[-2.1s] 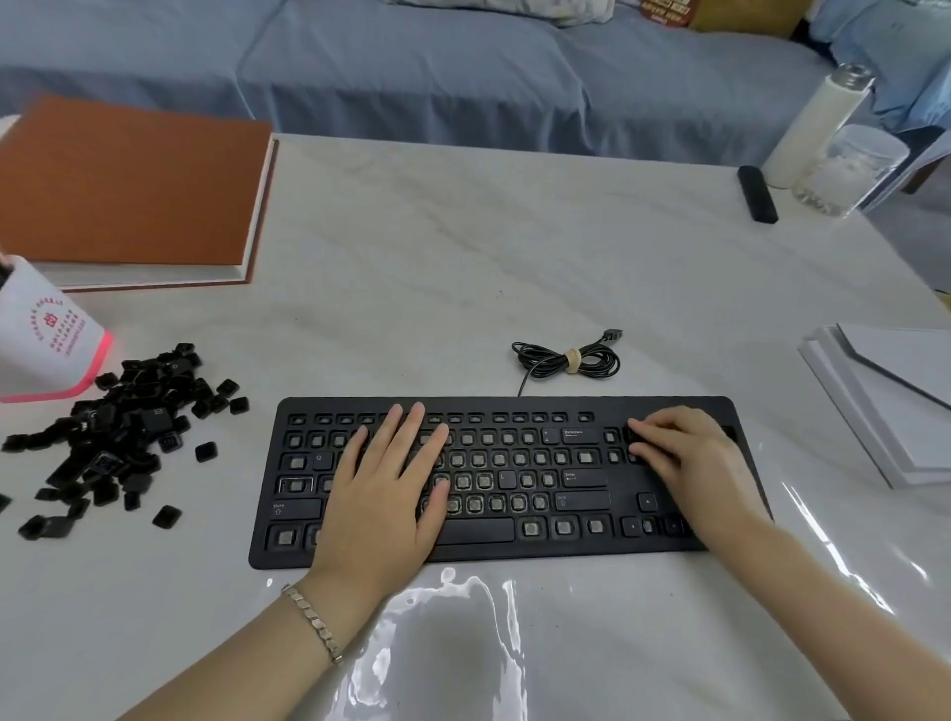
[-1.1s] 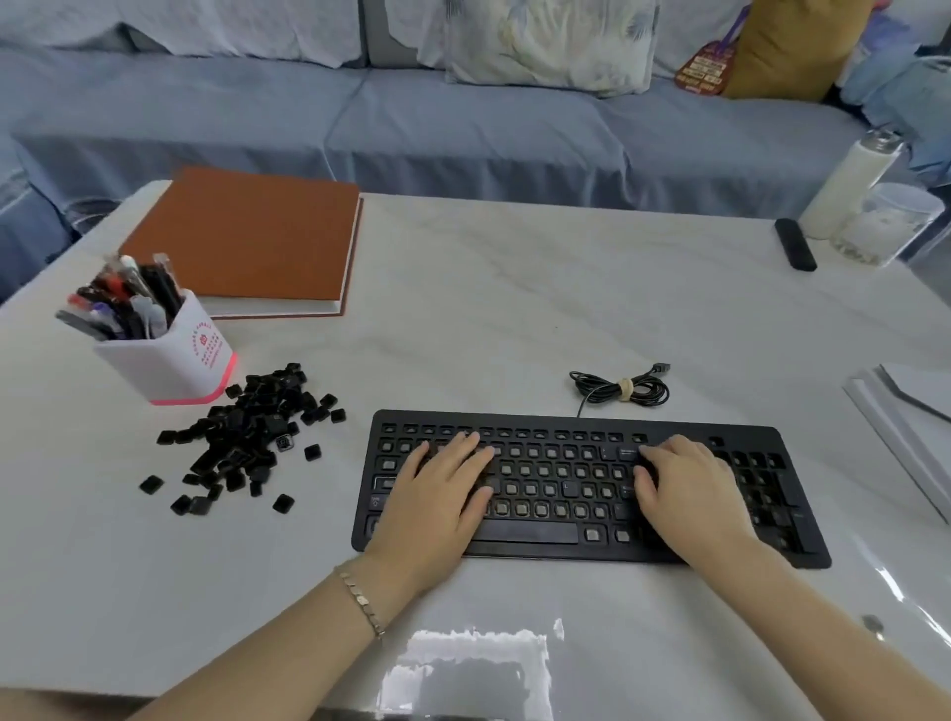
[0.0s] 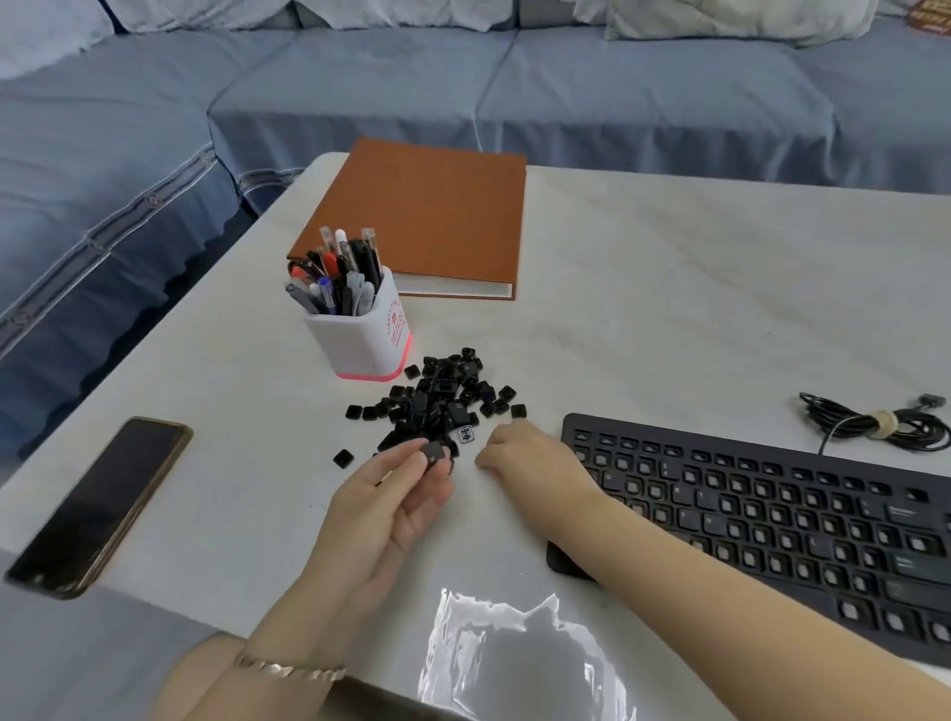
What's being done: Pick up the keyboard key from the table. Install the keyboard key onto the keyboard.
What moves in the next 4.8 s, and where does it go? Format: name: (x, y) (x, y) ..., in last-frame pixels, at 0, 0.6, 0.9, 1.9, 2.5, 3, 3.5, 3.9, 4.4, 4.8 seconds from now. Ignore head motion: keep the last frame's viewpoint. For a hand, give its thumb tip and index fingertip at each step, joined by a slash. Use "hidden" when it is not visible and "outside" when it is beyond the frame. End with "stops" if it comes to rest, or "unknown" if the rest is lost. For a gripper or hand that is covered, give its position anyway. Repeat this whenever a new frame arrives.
black square keycap: (434, 452) (515, 475) (552, 486) (753, 536) (783, 537) (786, 536) (783, 537) hidden hidden hidden
black square keycap: (531, 450) (626, 457) (689, 480) (910, 590) stops
left hand: (421, 455)/(430, 439) (511, 484)/(526, 464) (549, 500)/(562, 471) (755, 549)/(786, 530) (803, 543)/(804, 520) (813, 546)/(803, 527) (813, 541)/(804, 528) (786, 552)/(790, 523) (801, 556)/(770, 530) (795, 556)/(773, 529)
right hand: (500, 455)/(475, 453) (646, 456)/(617, 436) (721, 508)/(675, 461) (879, 601)/(897, 576) (891, 601)/(910, 572) stops

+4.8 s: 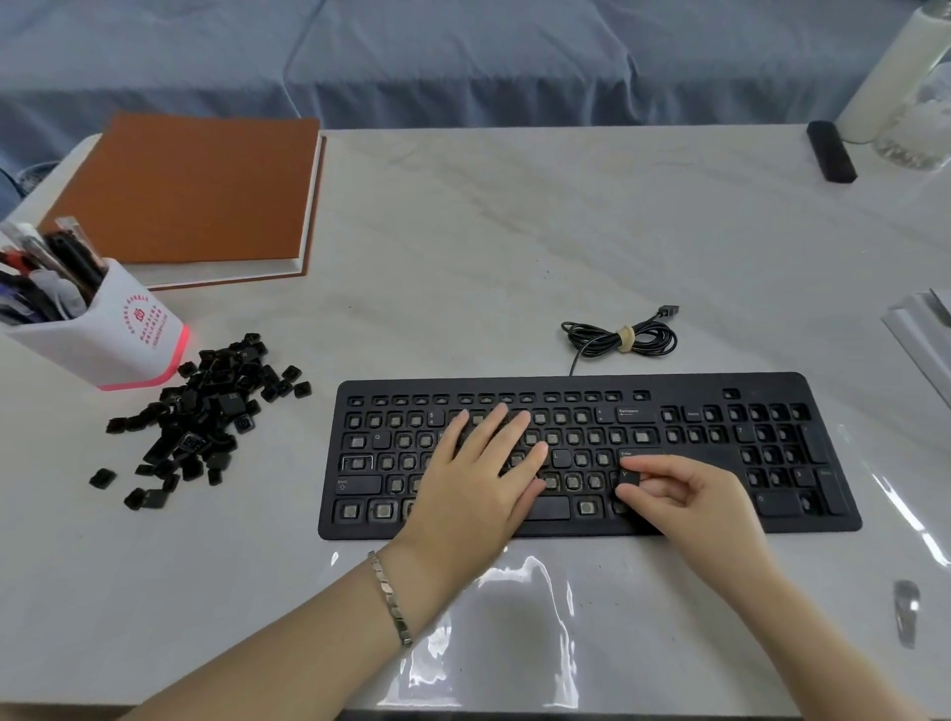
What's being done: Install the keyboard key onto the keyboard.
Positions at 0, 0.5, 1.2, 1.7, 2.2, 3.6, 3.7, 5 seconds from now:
black square keycap: (629, 477) (628, 476) (627, 477) (628, 478) (529, 453) hidden hidden hidden
left hand: (536, 472)/(534, 451) (510, 464)/(528, 452) (538, 476)/(536, 455) (538, 493)/(540, 471) (403, 471)/(395, 425) stops
right hand: (612, 490)/(617, 465) (611, 489)/(616, 464) (611, 490)/(616, 464) (612, 491)/(614, 465) (518, 460)/(512, 441) (510, 482)/(495, 439) (489, 476)/(494, 444) (502, 448)/(486, 440)

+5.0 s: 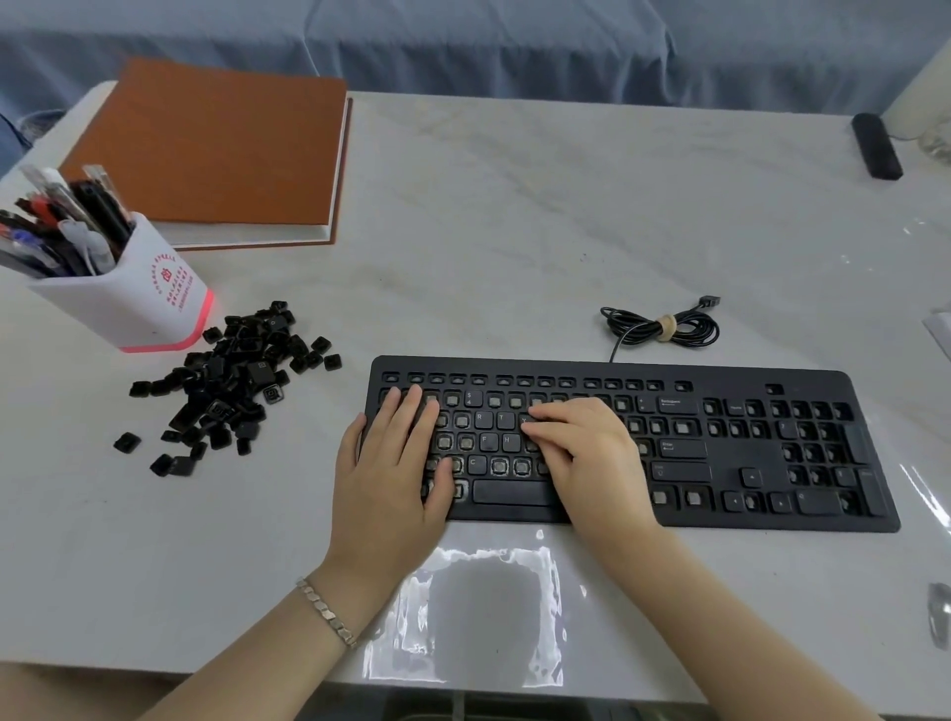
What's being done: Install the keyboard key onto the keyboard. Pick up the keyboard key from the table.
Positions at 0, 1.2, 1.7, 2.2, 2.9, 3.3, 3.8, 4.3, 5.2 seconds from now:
small black keycap: (244, 446) (244, 446) (244, 446) (244, 446) (265, 449) (299, 418) (405, 394) (484, 419) (383, 369)
black square keycap: (181, 465) (181, 465) (181, 465) (181, 465) (165, 450) (225, 437) (327, 429) (317, 423) (299, 412)
black square keycap: (161, 465) (161, 465) (161, 465) (161, 468) (161, 471) (202, 475) (290, 468) (345, 466) (284, 457)
left hand: (441, 451)/(430, 403) (442, 452)/(429, 404) (440, 452)/(435, 407) (210, 478)/(167, 433) (153, 451)/(174, 453) (225, 433)/(245, 430) (331, 427)/(333, 419) (382, 434)/(390, 416) (290, 406)/(321, 398)
right hand: (541, 432)/(524, 423) (529, 452)/(526, 417) (527, 450)/(516, 433) (341, 452)/(326, 453) (257, 442)/(272, 439) (318, 411)/(297, 405) (436, 401)/(402, 381) (476, 427)/(477, 404) (386, 370)/(380, 363)

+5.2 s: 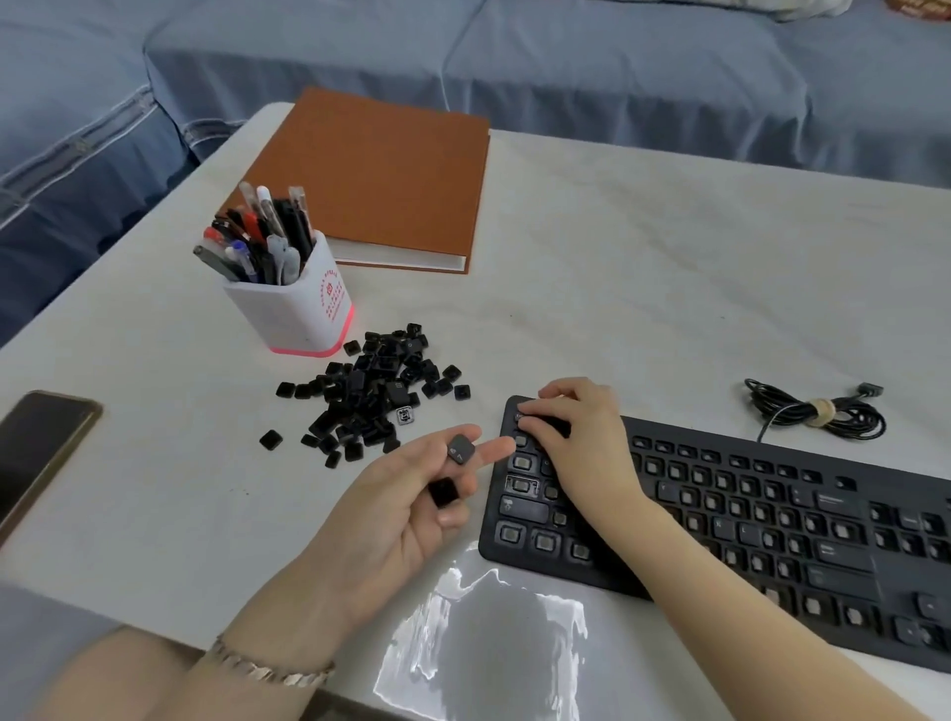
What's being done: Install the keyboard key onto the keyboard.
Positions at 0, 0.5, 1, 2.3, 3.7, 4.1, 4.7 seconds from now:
black square keycap: (461, 449) (457, 448) (432, 470) (635, 511) (676, 464) stops
black square keycap: (443, 492) (440, 490) (419, 507) hidden (529, 487) stops
left hand: (451, 440)/(485, 438) (443, 438)/(484, 440) (428, 463)/(462, 461) (498, 502)/(543, 480) (539, 488)/(534, 462) (539, 493)/(534, 471) (538, 503)/(531, 480)
right hand: (521, 411)/(514, 403) (523, 412)/(517, 405) (531, 430)/(525, 414) (632, 528)/(639, 511) (667, 472)/(669, 459) (674, 475)/(665, 453) (674, 471)/(663, 451)

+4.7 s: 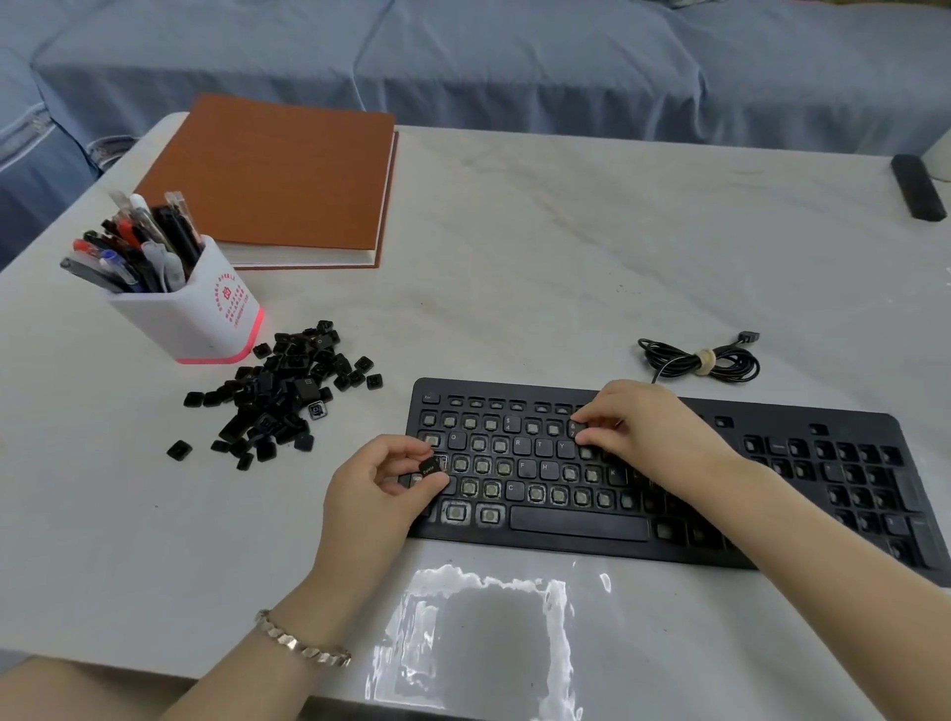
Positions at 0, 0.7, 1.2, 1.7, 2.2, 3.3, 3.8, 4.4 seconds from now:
black square keycap: (429, 465) (430, 464) (492, 461) (735, 480) (808, 448) (776, 446) hidden hidden
left hand: (446, 476)/(434, 454) (445, 475)/(436, 456) (490, 474)/(490, 444) (628, 485)/(641, 435) (574, 460)/(557, 413) (570, 458)/(557, 411) (569, 459)/(557, 412) (520, 490)/(523, 454)
right hand: (573, 430)/(565, 413) (573, 427)/(575, 416) (569, 441)/(565, 419) (691, 479)/(687, 464) (771, 450)/(769, 436) (743, 444)/(739, 430) (755, 465)/(751, 442) (682, 466)/(678, 446)

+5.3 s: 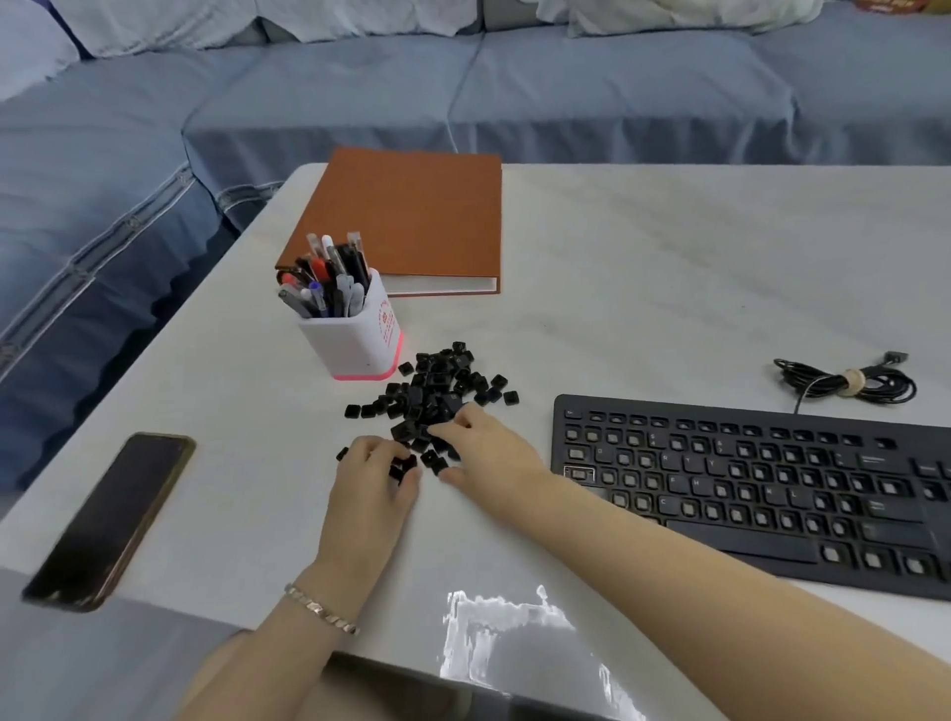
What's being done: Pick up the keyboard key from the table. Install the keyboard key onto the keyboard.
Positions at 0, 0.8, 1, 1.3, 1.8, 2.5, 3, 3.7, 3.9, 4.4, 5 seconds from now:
black square keycap: (398, 468) (398, 434) (422, 437) (500, 467) hidden hidden hidden (543, 491) (549, 495) (541, 498) (541, 494)
black square keycap: (440, 444) (492, 446) (527, 439) (638, 473) (709, 492) (737, 483) (734, 518) (624, 498) (623, 499) hidden hidden
left hand: (413, 468)/(409, 458) (405, 443)/(401, 430) (423, 447)/(423, 419) (494, 449)/(503, 450) (641, 484)/(660, 483) (713, 479)/(729, 501) (665, 500)/(680, 511) (554, 496)/(549, 470) (560, 506)/(569, 473) (553, 508)/(563, 477) (552, 501)/(555, 474)
right hand: (441, 462)/(430, 420) (479, 444)/(481, 443) (515, 430)/(510, 440) (611, 434)/(615, 442) (690, 496)/(691, 477) (722, 497)/(730, 464) (708, 528)/(725, 511) (615, 490)/(608, 479) (612, 487)/(607, 481) (617, 557)/(619, 515) (637, 566)/(633, 526)

